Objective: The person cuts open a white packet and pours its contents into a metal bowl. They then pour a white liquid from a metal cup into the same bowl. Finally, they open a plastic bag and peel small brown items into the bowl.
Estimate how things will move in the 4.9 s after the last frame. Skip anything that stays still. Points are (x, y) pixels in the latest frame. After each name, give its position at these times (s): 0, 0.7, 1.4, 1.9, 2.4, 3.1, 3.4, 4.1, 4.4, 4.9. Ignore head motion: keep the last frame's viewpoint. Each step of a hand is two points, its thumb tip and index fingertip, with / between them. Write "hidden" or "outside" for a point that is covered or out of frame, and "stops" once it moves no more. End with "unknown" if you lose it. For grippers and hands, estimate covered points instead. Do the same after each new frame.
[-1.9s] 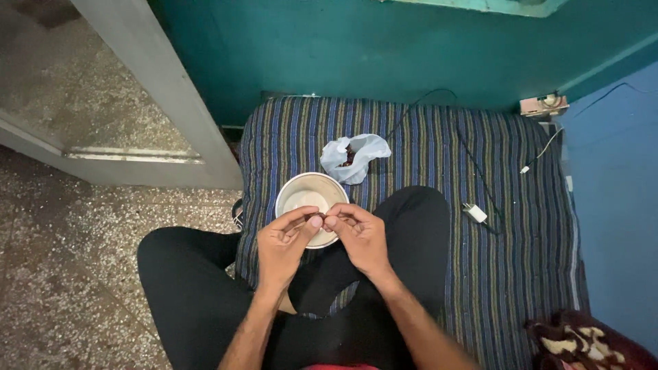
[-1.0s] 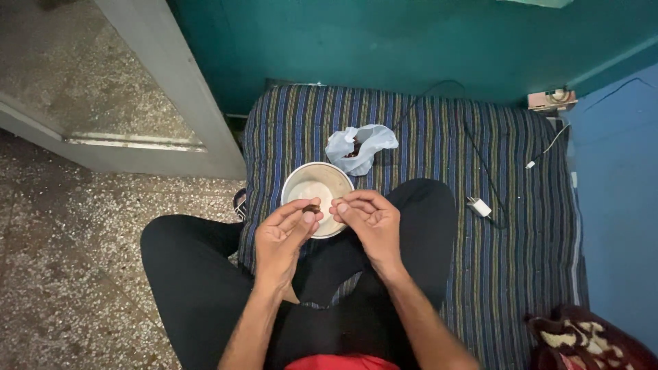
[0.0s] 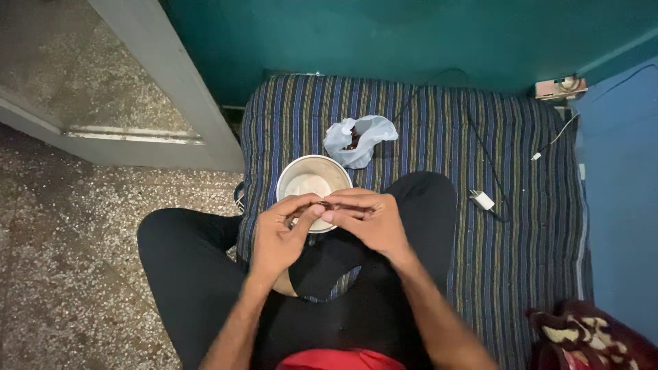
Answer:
small brown date: (324, 206) (321, 201) (323, 196) (338, 191) (333, 187) (326, 182) (315, 185) (304, 188) (315, 187) (331, 171)
left hand: (320, 212)/(321, 199) (318, 210)/(319, 199) (317, 204)/(323, 197) (311, 199)/(309, 181) (332, 201)/(330, 187) (299, 195)/(300, 182) (296, 196)/(296, 175) (303, 200)/(301, 186) (310, 197)/(308, 186) (324, 195)/(317, 169)
right hand: (331, 215)/(328, 198) (328, 210)/(324, 195) (333, 201)/(330, 192) (345, 195)/(342, 187) (342, 193)/(341, 184) (336, 194)/(330, 180) (325, 194)/(316, 178) (336, 194)/(332, 181) (327, 197)/(326, 186) (336, 177)/(334, 161)

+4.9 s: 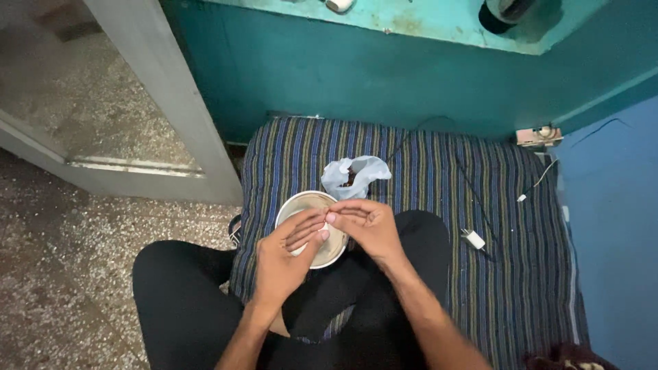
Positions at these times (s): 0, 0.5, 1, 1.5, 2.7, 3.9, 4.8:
small brown date: (329, 212) (364, 9) (358, 12) stops
left hand: (323, 235)/(316, 210) (308, 235)/(299, 212) (310, 234)/(300, 213) (306, 232)/(299, 213) (302, 248)/(299, 232) (322, 248)/(319, 234) (308, 240)/(308, 230)
right hand: (334, 217)/(332, 203) (373, 12)/(369, 5) (369, 16)/(369, 5) (370, 5)/(382, 5) (353, 178)/(354, 170) (340, 234)/(334, 218) (334, 231)/(327, 221)

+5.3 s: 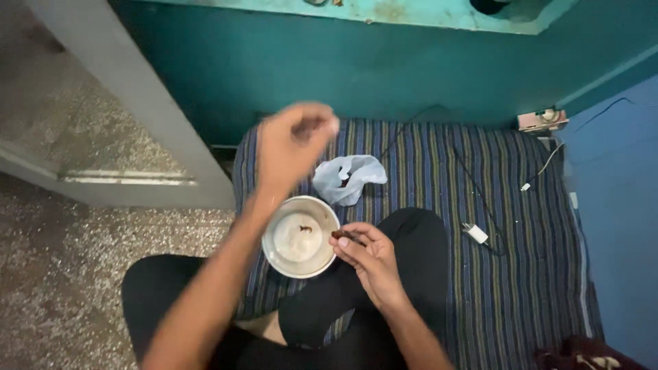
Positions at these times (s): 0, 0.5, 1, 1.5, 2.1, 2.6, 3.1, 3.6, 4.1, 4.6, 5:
small brown date: (341, 234) (349, 241) (344, 228) (318, 227) (303, 250) (300, 250) (305, 253) (286, 241) stops
left hand: (332, 126)/(328, 116) (322, 1)/outside outside (289, 162)/(286, 153) (295, 260)/(299, 243) (294, 259)/(299, 250) (303, 265)/(305, 254) (280, 250)/(286, 239) (276, 252)/(278, 239) (285, 253)/(289, 239) (283, 249)/(290, 239)
right hand: (344, 242)/(343, 229) (350, 247)/(350, 236) (345, 236)/(346, 217) (322, 236)/(318, 223) (312, 259)/(307, 242) (306, 259)/(304, 247) (314, 254)/(310, 248) (321, 240)/(317, 231) (307, 245)/(298, 234) (293, 262)/(286, 239) (293, 254)/(290, 241)

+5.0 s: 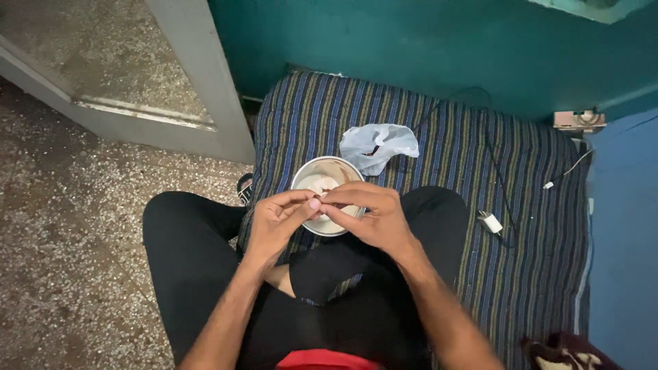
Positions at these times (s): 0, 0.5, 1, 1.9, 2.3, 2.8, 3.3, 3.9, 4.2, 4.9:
small brown date: (319, 199) (326, 198) (307, 191) (315, 199) (321, 203) (328, 203) (346, 190) (342, 193) (343, 202) (350, 195)
left hand: (312, 204)/(317, 197) (316, 200)/(323, 196) (296, 193)/(302, 187) (305, 201)/(309, 192) (314, 209)/(318, 200) (323, 211)/(323, 203) (320, 201)/(317, 192) (339, 204)/(338, 186) (335, 207)/(338, 197) (325, 202)/(325, 186)
right hand: (327, 209)/(325, 196) (331, 206)/(336, 201) (336, 202)/(338, 187) (334, 204)/(327, 192) (328, 211)/(324, 196) (337, 211)/(334, 197) (357, 192)/(354, 183) (351, 198)/(349, 188) (353, 200)/(352, 194) (359, 193)/(356, 187)

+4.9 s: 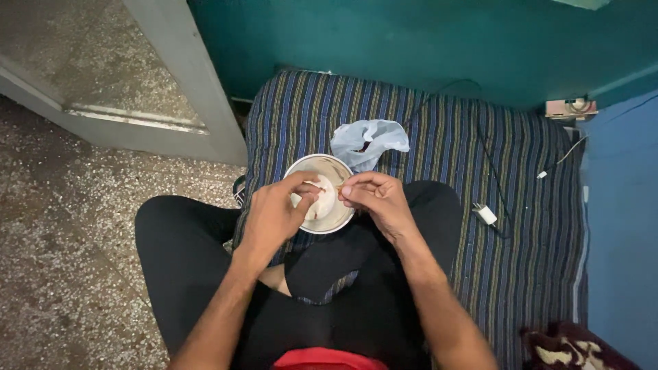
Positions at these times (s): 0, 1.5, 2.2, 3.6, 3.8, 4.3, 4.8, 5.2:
small brown date: (340, 191) (350, 181) (354, 181) outside stops
left hand: (315, 199)/(314, 183) (313, 197)/(316, 188) (313, 188)/(315, 170) (317, 198)/(314, 181) (315, 197)/(313, 180) (307, 199)/(306, 183) (318, 210)/(318, 196) (318, 213)/(316, 199)
right hand: (349, 189)/(346, 183) (357, 183)/(358, 174) (360, 184)/(361, 175) outside outside (383, 67)/(386, 66) (357, 143)/(358, 138) (357, 151)/(357, 140)

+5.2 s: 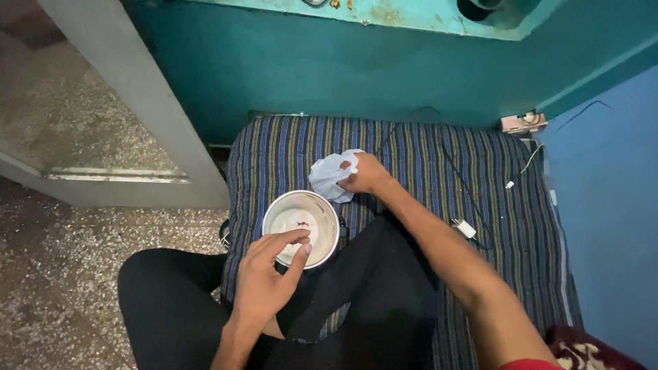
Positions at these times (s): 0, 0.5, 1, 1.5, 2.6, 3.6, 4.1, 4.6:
small brown date: hidden (368, 172) (321, 232) (313, 238) (310, 224) (329, 222) (325, 215) (308, 221)
left hand: (307, 247)/(304, 233) (312, 245)/(310, 231) (317, 249)/(311, 221) (304, 247)/(309, 229) (307, 235)/(308, 222) (298, 218)/(291, 213) (296, 219)/(295, 207) (302, 227)/(301, 213)
right hand: (340, 181)/(339, 171) (370, 181)/(370, 169) (337, 237)/(330, 220) (324, 248)/(320, 226) (315, 237)/(311, 219) (334, 229)/(334, 213) (330, 223)/(330, 209) (315, 231)/(316, 218)

